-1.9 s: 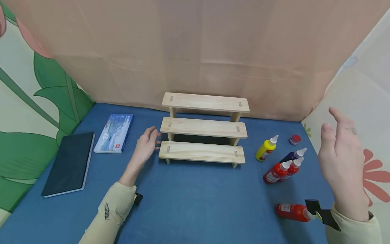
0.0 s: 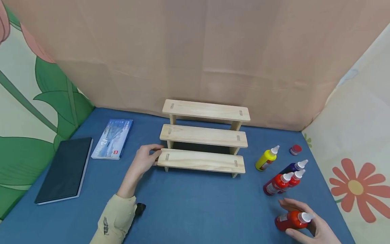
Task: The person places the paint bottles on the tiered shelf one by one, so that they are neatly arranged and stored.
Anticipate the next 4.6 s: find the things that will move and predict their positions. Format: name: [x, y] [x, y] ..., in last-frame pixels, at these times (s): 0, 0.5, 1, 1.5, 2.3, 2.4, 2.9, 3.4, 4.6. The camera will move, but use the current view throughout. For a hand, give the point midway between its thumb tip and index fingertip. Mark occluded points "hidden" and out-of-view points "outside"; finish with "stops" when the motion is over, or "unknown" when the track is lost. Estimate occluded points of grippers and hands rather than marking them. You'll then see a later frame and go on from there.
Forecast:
orange-red paint bottle: [291, 220] [292, 219] [289, 216] [292, 201] [288, 162] [286, 156] [277, 133] [272, 118] [253, 98]
right hand: [281, 210] [285, 212] [284, 209] [290, 195] [285, 154] [283, 148] [277, 125] [270, 109] [250, 90]

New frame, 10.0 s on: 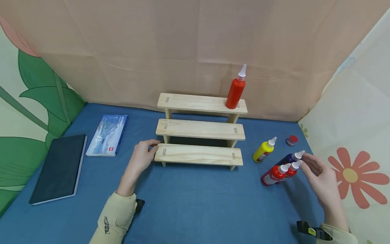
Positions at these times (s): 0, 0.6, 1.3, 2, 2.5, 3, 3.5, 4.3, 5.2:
dark blue paint bottle: [288, 159] [288, 159] [287, 159] [288, 159] [292, 158] [300, 155] [301, 145] [296, 135] [266, 113]
right hand: [297, 157] [295, 161] [289, 162] [288, 160] [292, 157] [301, 152] [302, 140] [297, 130] [266, 107]

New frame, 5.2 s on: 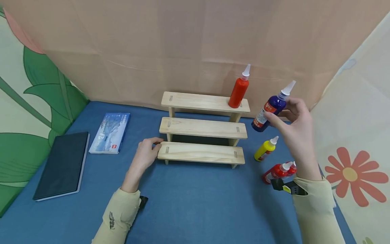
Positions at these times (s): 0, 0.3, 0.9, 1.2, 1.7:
dark blue paint bottle: [270, 112] [258, 105] [234, 94] [224, 90] [214, 88]
right hand: [269, 106] [257, 98] [231, 86] [222, 83] [210, 80]

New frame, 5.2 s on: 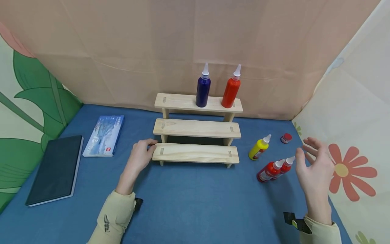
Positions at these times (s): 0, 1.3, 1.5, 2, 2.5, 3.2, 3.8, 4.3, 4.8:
red paint bottle: [283, 168] [284, 167] [284, 167] [284, 167] [288, 161] [289, 144] [279, 133] [254, 121] [219, 108]
right hand: [300, 143] [277, 163] [277, 163] [277, 163] [284, 157] [290, 137] [278, 123] [253, 110] [216, 95]

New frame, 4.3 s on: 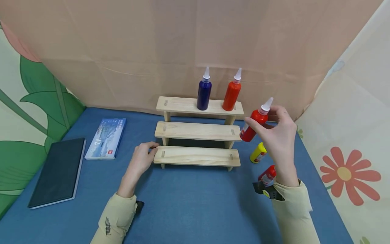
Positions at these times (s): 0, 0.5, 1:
red paint bottle: [254, 124] [219, 111] [189, 98]
right hand: [253, 112] [216, 98] [184, 84]

